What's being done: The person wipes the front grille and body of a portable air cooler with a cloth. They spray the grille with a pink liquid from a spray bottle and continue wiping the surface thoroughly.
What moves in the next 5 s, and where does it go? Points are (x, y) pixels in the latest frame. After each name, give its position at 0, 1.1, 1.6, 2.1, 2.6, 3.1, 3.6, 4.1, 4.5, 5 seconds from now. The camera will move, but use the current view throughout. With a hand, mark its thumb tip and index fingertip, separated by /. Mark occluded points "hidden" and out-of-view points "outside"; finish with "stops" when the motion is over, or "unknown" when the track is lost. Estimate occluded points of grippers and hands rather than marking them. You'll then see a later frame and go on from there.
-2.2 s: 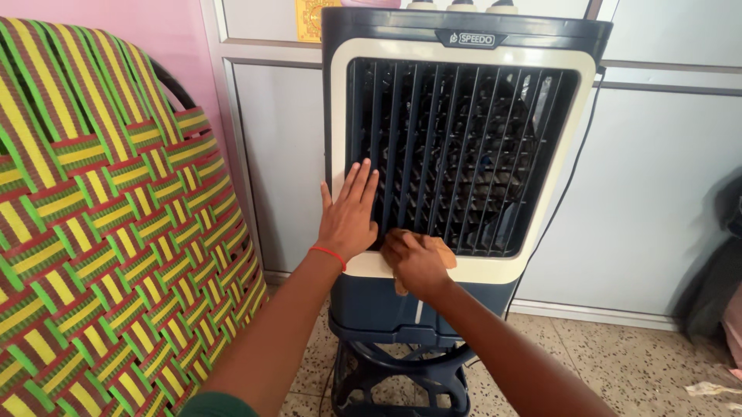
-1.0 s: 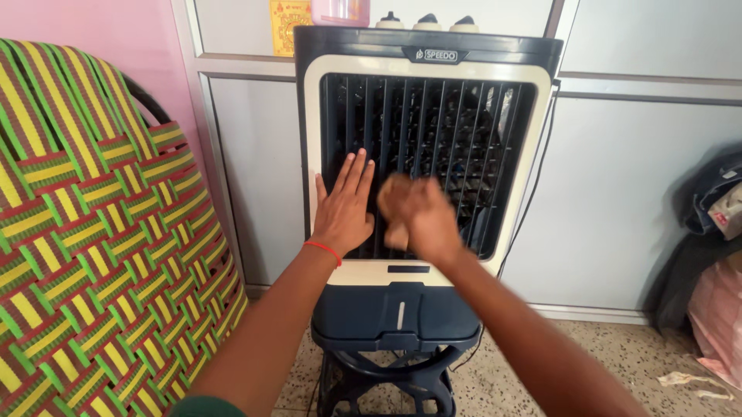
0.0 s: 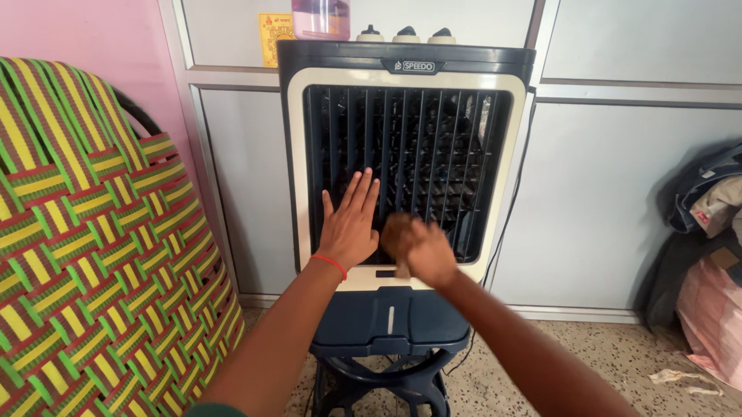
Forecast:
brown-orange cloth: (400, 239) (415, 178) (408, 255) (421, 210) (431, 275) (448, 169) (437, 241) (456, 203) (455, 201) (463, 275)
left hand: (367, 230)/(374, 181) (366, 226)/(373, 173) (371, 224)/(380, 173) (382, 227)/(390, 178) (392, 225)/(402, 177) (402, 215)/(415, 164) (405, 227)/(414, 181) (412, 210)/(423, 161) stops
right hand: (408, 254)/(401, 243) (416, 198)/(404, 170) (414, 276)/(405, 259) (422, 229)/(416, 200) (424, 287)/(408, 266) (444, 179)/(441, 148) (428, 258)/(420, 230) (451, 215)/(441, 196) (450, 213)/(445, 185) (447, 295)/(435, 265)

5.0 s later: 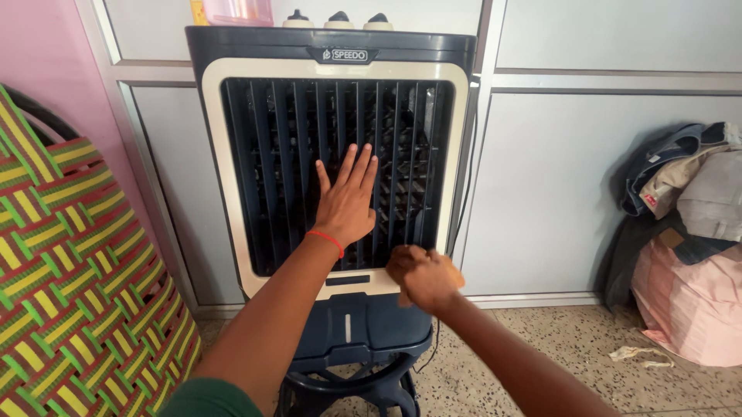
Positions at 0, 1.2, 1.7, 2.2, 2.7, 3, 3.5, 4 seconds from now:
brown-orange cloth: (420, 272) (430, 195) (414, 250) (343, 274) (343, 253) (372, 251) (334, 273) (345, 268)
left hand: (361, 211)/(372, 158) (354, 218)/(367, 168) (347, 255)/(358, 210) (318, 301)/(318, 253) (317, 281)/(309, 238) (308, 280)/(305, 239) (303, 287)/(301, 248) (306, 288)/(300, 248)
right hand: (404, 294)/(392, 264) (421, 203)/(415, 181) (414, 270)/(405, 236) (330, 292)/(324, 272) (332, 271)/(338, 241) (359, 264)/(362, 242) (336, 280)/(326, 263) (350, 273)/(340, 251)

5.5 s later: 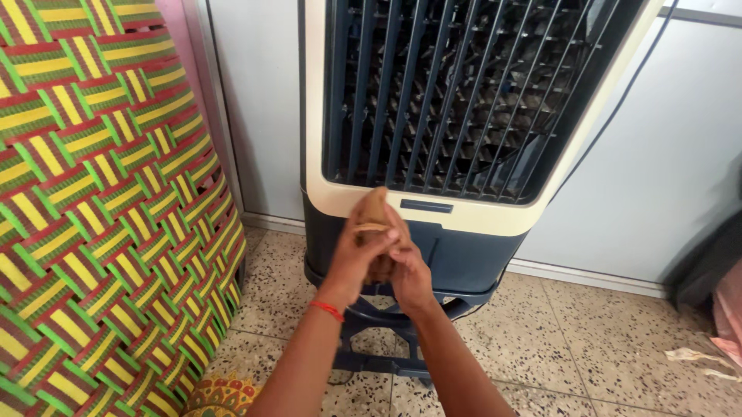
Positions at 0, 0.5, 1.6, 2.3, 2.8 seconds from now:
brown-orange cloth: (373, 227) (332, 205) (380, 232) (367, 240) (437, 250)
left hand: (393, 238)/(372, 206) (355, 222)/(326, 182) (324, 225)/(328, 212) (341, 229)/(359, 225) (381, 259)/(375, 216)
right hand: (393, 248)/(384, 211) (445, 237)/(456, 217) (374, 240)/(384, 209) (360, 253)/(377, 221) (417, 268)/(415, 236)

